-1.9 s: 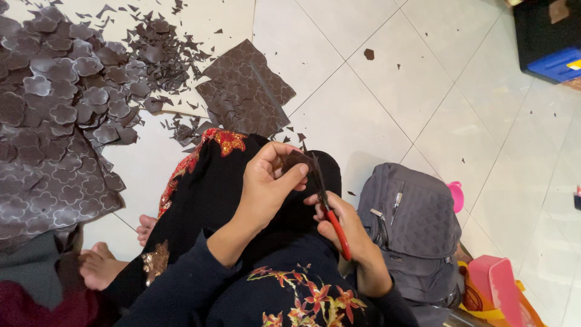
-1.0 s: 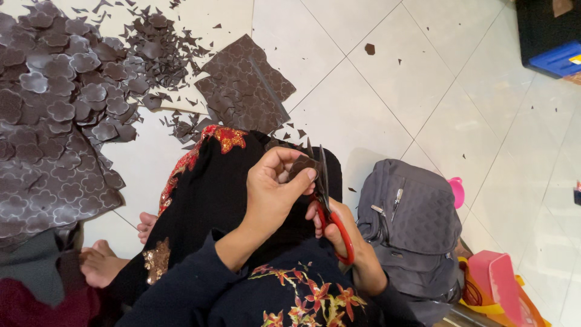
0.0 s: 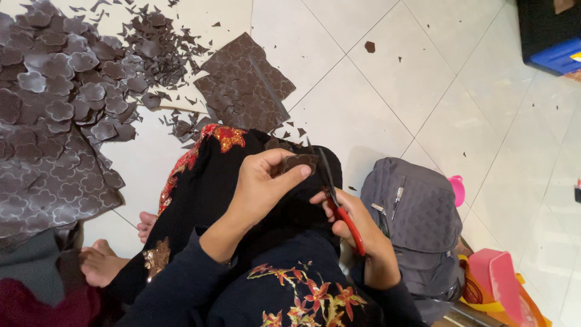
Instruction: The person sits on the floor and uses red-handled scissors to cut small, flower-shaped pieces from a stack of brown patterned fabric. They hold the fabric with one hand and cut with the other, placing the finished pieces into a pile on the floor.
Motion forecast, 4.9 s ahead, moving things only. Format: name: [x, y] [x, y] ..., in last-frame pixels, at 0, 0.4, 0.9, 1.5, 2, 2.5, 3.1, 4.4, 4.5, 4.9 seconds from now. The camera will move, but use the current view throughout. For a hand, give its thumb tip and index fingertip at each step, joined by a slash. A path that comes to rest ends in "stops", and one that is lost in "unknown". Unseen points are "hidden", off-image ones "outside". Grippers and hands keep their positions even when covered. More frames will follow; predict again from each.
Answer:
red-handled scissors: [334, 200] [330, 202] [330, 202] [333, 202] [347, 182] [345, 182] [354, 181] [380, 178] [375, 176] [355, 197]
small brown fabric flower piece: [300, 164] [302, 170] [303, 170] [295, 168] [53, 130] hidden hidden hidden hidden hidden
brown patterned fabric strip: hidden [278, 147] [278, 147] [278, 147] [278, 147] [290, 141] [305, 133] [324, 184] [324, 173] [304, 145]
left hand: [305, 171]/[306, 166] [308, 176]/[302, 181] [311, 175]/[307, 178] [299, 175]/[296, 176] [67, 138]/[41, 129] [283, 145]/[283, 138] [303, 125]/[302, 123] [327, 197]/[330, 181] [321, 182]/[322, 172] [295, 156]/[296, 149]
right hand: [339, 231]/[314, 206] [338, 230]/[316, 210] [342, 230]/[323, 219] [338, 225]/[328, 220] [336, 192]/[338, 196] [336, 190]/[338, 195] [342, 193]/[335, 186] [353, 187]/[352, 188] [354, 188]/[352, 183] [341, 209]/[333, 194]

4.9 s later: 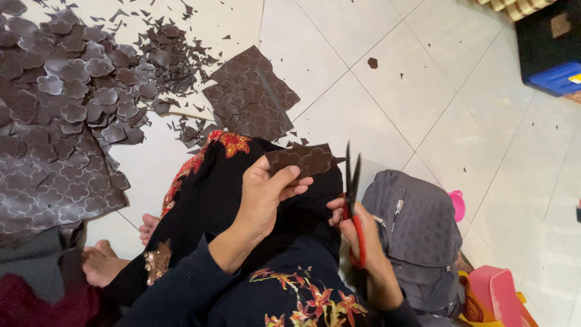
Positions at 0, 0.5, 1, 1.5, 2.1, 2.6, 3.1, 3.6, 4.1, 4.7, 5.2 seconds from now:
red-handled scissors: [350, 209] [330, 221] [330, 220] [331, 219] [328, 215] [329, 214] [329, 215] [329, 213] [327, 212] [327, 212] [332, 214]
brown patterned fabric strip: [300, 161] [314, 172] [314, 175] [313, 178] [315, 184] [314, 183] [313, 182] [311, 181] [308, 182] [306, 183] [303, 183]
left hand: [294, 168]/[295, 162] [312, 182]/[306, 177] [315, 186]/[312, 175] [314, 187]/[308, 171] [319, 195]/[309, 174] [321, 194]/[311, 172] [318, 192]/[311, 173] [320, 191]/[312, 173] [315, 182]/[310, 180] stops
right hand: [337, 220]/[329, 205] [325, 245]/[313, 224] [336, 243]/[321, 233] [340, 246]/[325, 238] [347, 241]/[314, 225] [346, 235]/[320, 233] [352, 249]/[308, 232] [350, 235]/[319, 233] [344, 238]/[312, 225] [344, 240]/[321, 235] [347, 241]/[330, 237]

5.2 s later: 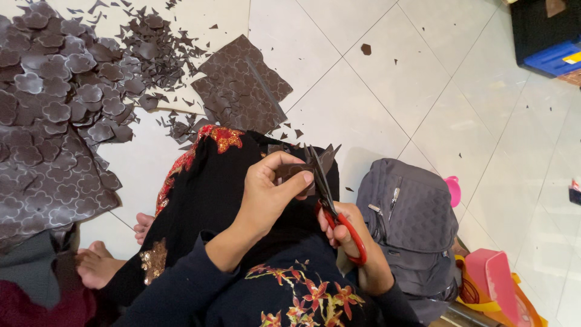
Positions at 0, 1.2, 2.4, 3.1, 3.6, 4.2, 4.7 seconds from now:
left hand: [308, 174]/[306, 168] [313, 179]/[308, 170] [310, 181]/[303, 167] [308, 177]/[305, 167] [310, 182]/[309, 179] [312, 187]/[312, 186] [310, 184]/[309, 183]
right hand: [346, 232]/[328, 229] [342, 237]/[306, 211] [354, 239]/[331, 232] [347, 231]/[332, 235] [358, 238]/[316, 221] [363, 241]/[323, 227] [362, 241]/[339, 235]

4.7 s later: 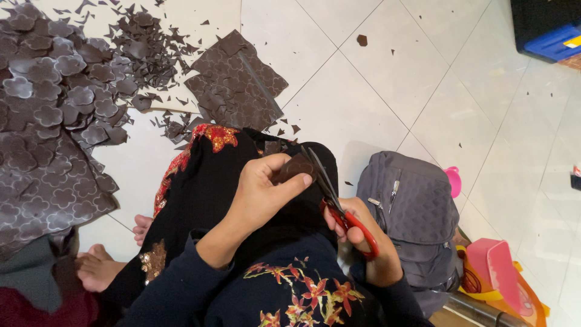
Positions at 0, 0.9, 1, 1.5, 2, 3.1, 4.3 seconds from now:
right hand: [362, 234]/[338, 229] [354, 234]/[310, 215] [355, 236]/[308, 216] [353, 233]/[319, 224] [351, 234]/[320, 225] [353, 236]/[322, 220] [350, 233]/[326, 223]

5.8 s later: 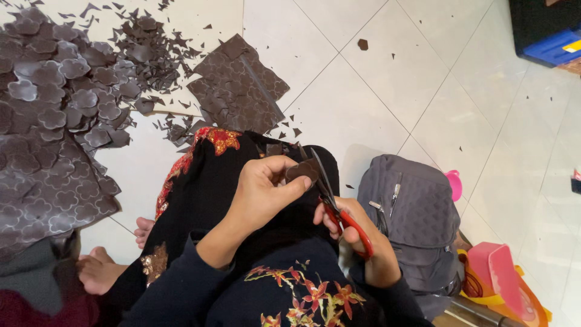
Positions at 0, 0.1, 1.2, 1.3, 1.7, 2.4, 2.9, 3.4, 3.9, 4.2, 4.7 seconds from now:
red-handled scissors: [333, 204] [333, 204] [329, 201] [330, 202] [334, 181] [308, 136] [307, 133] [307, 134] [312, 121] [289, 120] [277, 121]
brown patterned fabric strip: [303, 172] [303, 171] [301, 168] [300, 169] [292, 155] [277, 128] [279, 123] [278, 127] [266, 104] [260, 99] [257, 96]
left hand: [307, 181]/[305, 180] [307, 180]/[305, 180] [308, 174]/[305, 177] [308, 174]/[303, 177] [297, 162]/[297, 157] [279, 132]/[277, 128] [276, 130]/[276, 118] [278, 130]/[277, 124] [272, 110]/[265, 99] [266, 101]/[261, 94] [262, 96]/[257, 91]
right hand: [361, 234]/[322, 223] [362, 235]/[326, 224] [357, 231]/[328, 227] [356, 232]/[329, 228] [316, 192]/[323, 191] [303, 141]/[318, 137] [302, 140]/[317, 137] [302, 142]/[317, 138] [300, 130]/[309, 120] [286, 126]/[280, 123] [276, 125]/[267, 127]

